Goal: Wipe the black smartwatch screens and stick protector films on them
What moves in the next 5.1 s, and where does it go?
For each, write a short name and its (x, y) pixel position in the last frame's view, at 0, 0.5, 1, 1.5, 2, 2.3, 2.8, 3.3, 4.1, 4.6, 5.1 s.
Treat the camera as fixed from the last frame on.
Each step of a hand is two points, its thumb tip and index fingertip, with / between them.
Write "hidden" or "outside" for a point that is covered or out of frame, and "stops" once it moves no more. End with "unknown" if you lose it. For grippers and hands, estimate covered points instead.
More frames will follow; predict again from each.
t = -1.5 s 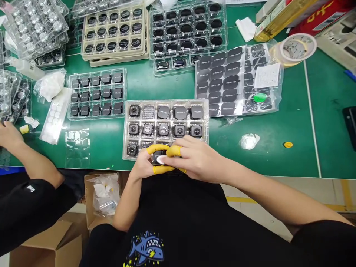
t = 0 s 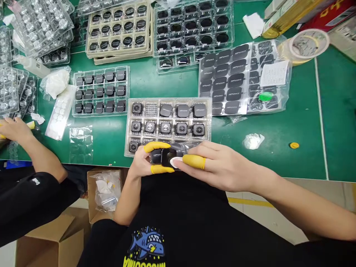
black smartwatch body: (169, 157) (170, 156) (168, 154) (164, 153) (165, 155) (166, 155) (165, 154) (161, 152) (159, 154) stops
small white wipe: (176, 162) (169, 149) (170, 163) (182, 138) (160, 152) (161, 148) (161, 148) (172, 164) (181, 160) (170, 145) (169, 149)
clear strip of black protector films: (178, 154) (177, 153) (177, 152) (179, 157) (177, 163) (176, 166) (176, 167) (174, 151) (172, 157) (175, 160) (175, 160)
left hand: (174, 176)/(171, 148) (176, 172)/(172, 147) (172, 172)/(167, 145) (170, 170)/(163, 143) (171, 171)/(166, 144) (170, 174)/(166, 145) (169, 171)/(164, 144) (164, 170)/(157, 141) (163, 171)/(156, 143) (167, 177)/(159, 146) (165, 176)/(159, 144)
right hand: (187, 165)/(173, 165) (181, 155)/(168, 153) (182, 167)/(170, 164) (194, 144)/(178, 142) (172, 154)/(158, 155) (172, 152)/(160, 151) (172, 149)/(161, 148) (181, 171)/(171, 172) (194, 161)/(174, 163) (186, 147)/(167, 146) (183, 153)/(168, 150)

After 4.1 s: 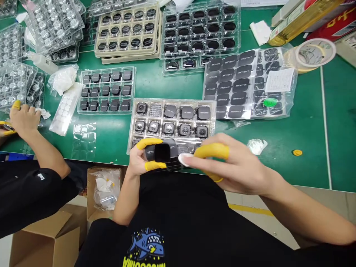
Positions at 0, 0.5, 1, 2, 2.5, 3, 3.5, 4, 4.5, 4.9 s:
black smartwatch body: (162, 153) (164, 156) (164, 154) (166, 157) (169, 158) (169, 156) (167, 156) stops
small white wipe: (185, 159) (174, 144) (173, 148) (184, 158) (171, 161) (166, 148) (180, 147) (174, 171) (176, 149) (175, 149)
clear strip of black protector films: (175, 156) (177, 159) (177, 159) (177, 158) (177, 155) (179, 158) (180, 162) (178, 154) (179, 162) (179, 162)
left hand: (165, 170)/(159, 142) (169, 176)/(162, 145) (167, 175)/(162, 143) (171, 174)/(164, 147) (171, 178)/(169, 148) (173, 175)/(169, 146) (170, 171)/(166, 145) stops
right hand: (197, 161)/(177, 162) (190, 147)/(172, 145) (186, 152)/(172, 149) (204, 157)/(181, 162) (183, 165)/(170, 162) (179, 155)/(165, 153) (195, 150)/(176, 148) (188, 172)/(171, 173) (190, 152)/(171, 153) (188, 153)/(172, 152)

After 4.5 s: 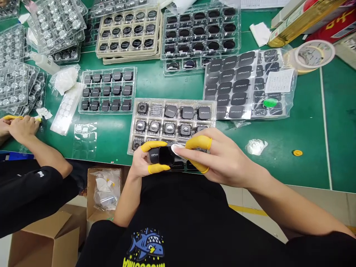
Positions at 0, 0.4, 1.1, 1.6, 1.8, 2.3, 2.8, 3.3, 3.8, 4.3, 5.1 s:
black smartwatch body: (166, 155) (167, 155) (173, 164) (189, 184) (186, 183) (181, 174) (180, 165) stops
small white wipe: (177, 148) (176, 148) (307, 150) stops
clear strip of black protector films: (180, 162) (180, 161) (188, 157) (198, 171) (195, 169) (186, 156) (183, 151) stops
left hand: (169, 173)/(164, 145) (171, 173)/(166, 145) (176, 181)/(174, 152) (194, 204)/(201, 177) (190, 201)/(196, 175) (184, 189)/(189, 162) (183, 179)/(185, 153) (182, 178)/(181, 153) (183, 177)/(185, 153) (181, 175)/(181, 153) (181, 175)/(182, 153)
right hand: (191, 151)/(172, 151) (188, 153)/(173, 151) (298, 151)/(301, 147) (223, 169)/(219, 149) (198, 172)/(191, 160) (198, 153)/(193, 150) (190, 151)/(185, 139) (191, 150)/(185, 141) (188, 150)/(183, 142) (189, 149)/(184, 142) (187, 150)/(182, 142)

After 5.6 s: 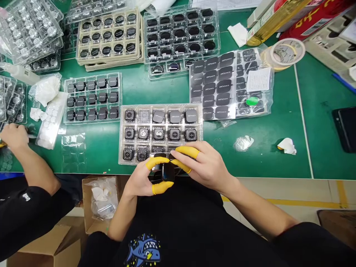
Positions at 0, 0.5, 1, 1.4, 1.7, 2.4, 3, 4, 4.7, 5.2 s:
black smartwatch body: (169, 172) (165, 174) (163, 174) (165, 172) (166, 172) (157, 174) (159, 161) stops
clear strip of black protector films: (170, 159) (174, 161) (175, 163) (176, 165) (176, 165) (173, 172) (173, 161) (173, 162) stops
black protector film: hidden (174, 159) (174, 156) (175, 156) (174, 159) (171, 166) (185, 160) (163, 158) (164, 159) (158, 163)
left hand: (172, 184)/(170, 161) (169, 186)/(167, 163) (165, 185)/(165, 164) (167, 182)/(165, 162) (167, 182)/(167, 161) (156, 189)/(159, 164) (162, 176)/(156, 150) (161, 180)/(155, 150) stops
right hand: (180, 157)/(172, 153) (176, 164)/(175, 152) (177, 158)/(179, 159) (179, 157)/(174, 152) (178, 154)/(176, 155) (181, 161)/(175, 169) (190, 155)/(191, 156) (166, 154)/(170, 159) (169, 156)/(174, 159) (162, 159)/(167, 166)

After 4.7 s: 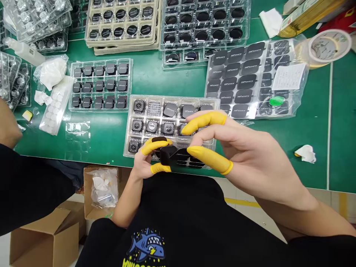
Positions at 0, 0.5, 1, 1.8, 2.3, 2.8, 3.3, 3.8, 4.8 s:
clear strip of black protector films: (184, 159) (183, 160) (182, 163) hidden hidden hidden hidden hidden (174, 169)
black protector film: (181, 154) (173, 158) (171, 156) (170, 156) (169, 157) (168, 156) (168, 157) (168, 157) (168, 151)
right hand: (188, 151)/(193, 155) (178, 154)/(183, 163) (174, 153)/(179, 158) (172, 152)/(176, 158) (172, 149)/(175, 156) (173, 149)/(174, 156) (173, 150)/(175, 155) (175, 148)/(174, 155) (163, 153)/(166, 147)

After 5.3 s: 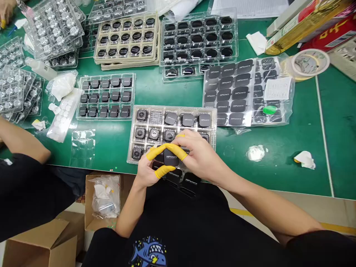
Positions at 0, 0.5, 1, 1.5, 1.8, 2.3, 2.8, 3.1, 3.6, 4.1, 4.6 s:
black smartwatch body: (171, 157) (171, 157) (167, 115) (162, 117) (159, 118) (155, 119) stops
black smartwatch body: (142, 115) (142, 115) (142, 115) (142, 115) (140, 116) (138, 119) (141, 163) (140, 163) (147, 157) (149, 157) (155, 162)
clear strip of black protector films: (179, 180) (176, 180) (166, 161) (161, 161) (161, 165) (163, 165) (154, 179) (160, 187) (158, 168) (161, 164) (168, 166)
black protector film: (171, 157) (171, 157) (167, 115) hidden hidden hidden (156, 119) stops
left hand: (174, 172)/(168, 149) (174, 172)/(168, 148) (159, 160)/(157, 148) (151, 161)/(157, 158) (150, 161)/(160, 162) (151, 159)/(158, 162) (136, 167)/(154, 164) (142, 163)/(152, 164) (148, 161)/(149, 148) (157, 168)/(150, 146) (159, 175)/(154, 153)
right hand: (171, 147)/(170, 153) (164, 152)/(168, 154) (164, 111)/(167, 115) (147, 113)/(148, 110) (140, 117)/(139, 116) (143, 116)/(137, 117) (153, 175)/(148, 182) (155, 175)/(144, 178) (152, 153)/(151, 151) (153, 153)/(150, 150) (174, 156)/(175, 159)

